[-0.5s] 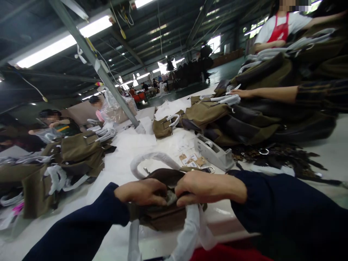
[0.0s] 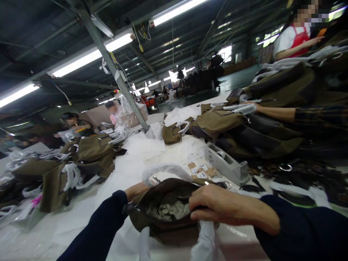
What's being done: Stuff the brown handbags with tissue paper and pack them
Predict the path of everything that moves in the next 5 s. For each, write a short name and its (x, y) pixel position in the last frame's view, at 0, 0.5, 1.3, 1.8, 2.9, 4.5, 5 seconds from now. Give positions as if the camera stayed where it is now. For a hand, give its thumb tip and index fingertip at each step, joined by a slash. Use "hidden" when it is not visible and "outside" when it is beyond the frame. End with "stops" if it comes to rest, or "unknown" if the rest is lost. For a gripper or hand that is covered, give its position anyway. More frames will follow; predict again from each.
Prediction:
brown handbag with white-wrapped handles: (170, 216) (169, 212) (167, 210) (169, 215) (164, 210) (181, 199) (181, 199)
coiled dark shoulder strap: hidden hidden (169, 176) (172, 179) (164, 201) hidden hidden
right hand: (193, 220)/(194, 220) (187, 214)/(184, 212) (175, 183)/(173, 179) (183, 196)/(181, 191) (175, 202)/(172, 200) unknown

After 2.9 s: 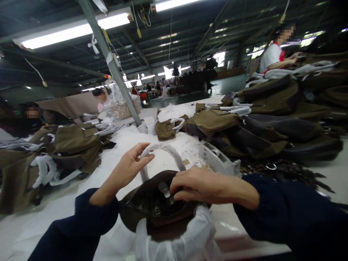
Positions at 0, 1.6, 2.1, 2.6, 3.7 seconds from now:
brown handbag with white-wrapped handles: (163, 209) (178, 197) stops
left hand: (152, 155)/(153, 148) outside outside outside outside

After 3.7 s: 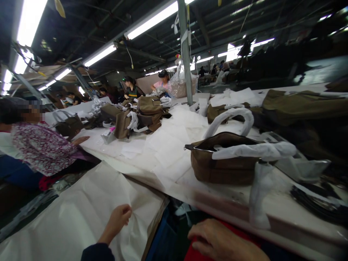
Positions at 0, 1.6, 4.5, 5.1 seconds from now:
large beige tissue paper sheet: (87, 217) outside hidden hidden
left hand: (130, 214)/(129, 216) (200, 255)/(201, 247) (256, 160)/(251, 144) unknown
right hand: (196, 246)/(189, 243) (145, 215)/(151, 215) outside unknown

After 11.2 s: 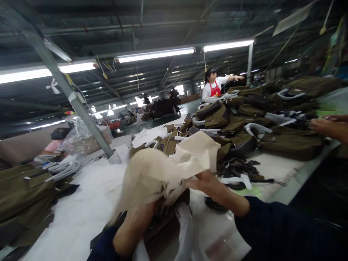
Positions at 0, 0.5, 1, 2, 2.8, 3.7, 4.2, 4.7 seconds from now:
brown handbag with white-wrapped handles: (163, 228) (159, 226) (154, 223) (160, 221) (167, 214) (174, 208) (194, 186) (195, 193)
large beige tissue paper sheet: (166, 170) (161, 210) (146, 198) (167, 198) (171, 196) hidden hidden hidden
right hand: (184, 187)/(180, 166) (163, 206)/(154, 198) (152, 207)/(153, 208) (174, 184)/(177, 176) (184, 177)/(191, 181) (190, 184)/(197, 190) (195, 182)/(198, 187) (193, 178)/(197, 185)

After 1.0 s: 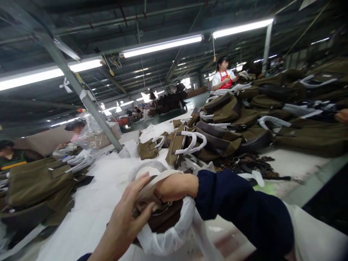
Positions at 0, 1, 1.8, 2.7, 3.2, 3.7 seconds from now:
brown handbag with white-wrapped handles: (163, 214) (169, 213) (175, 206) (181, 201) (202, 181) (204, 188)
large beige tissue paper sheet: (155, 190) (175, 191) (179, 190) hidden hidden hidden
left hand: (151, 199)/(149, 177) (162, 199)/(171, 196) (178, 182)/(182, 180) (181, 198)/(187, 203) unknown
right hand: (161, 199)/(161, 200) (181, 178)/(185, 170) (192, 172)/(199, 176) (198, 179)/(205, 185) (203, 177)/(207, 182) (202, 173)/(205, 180)

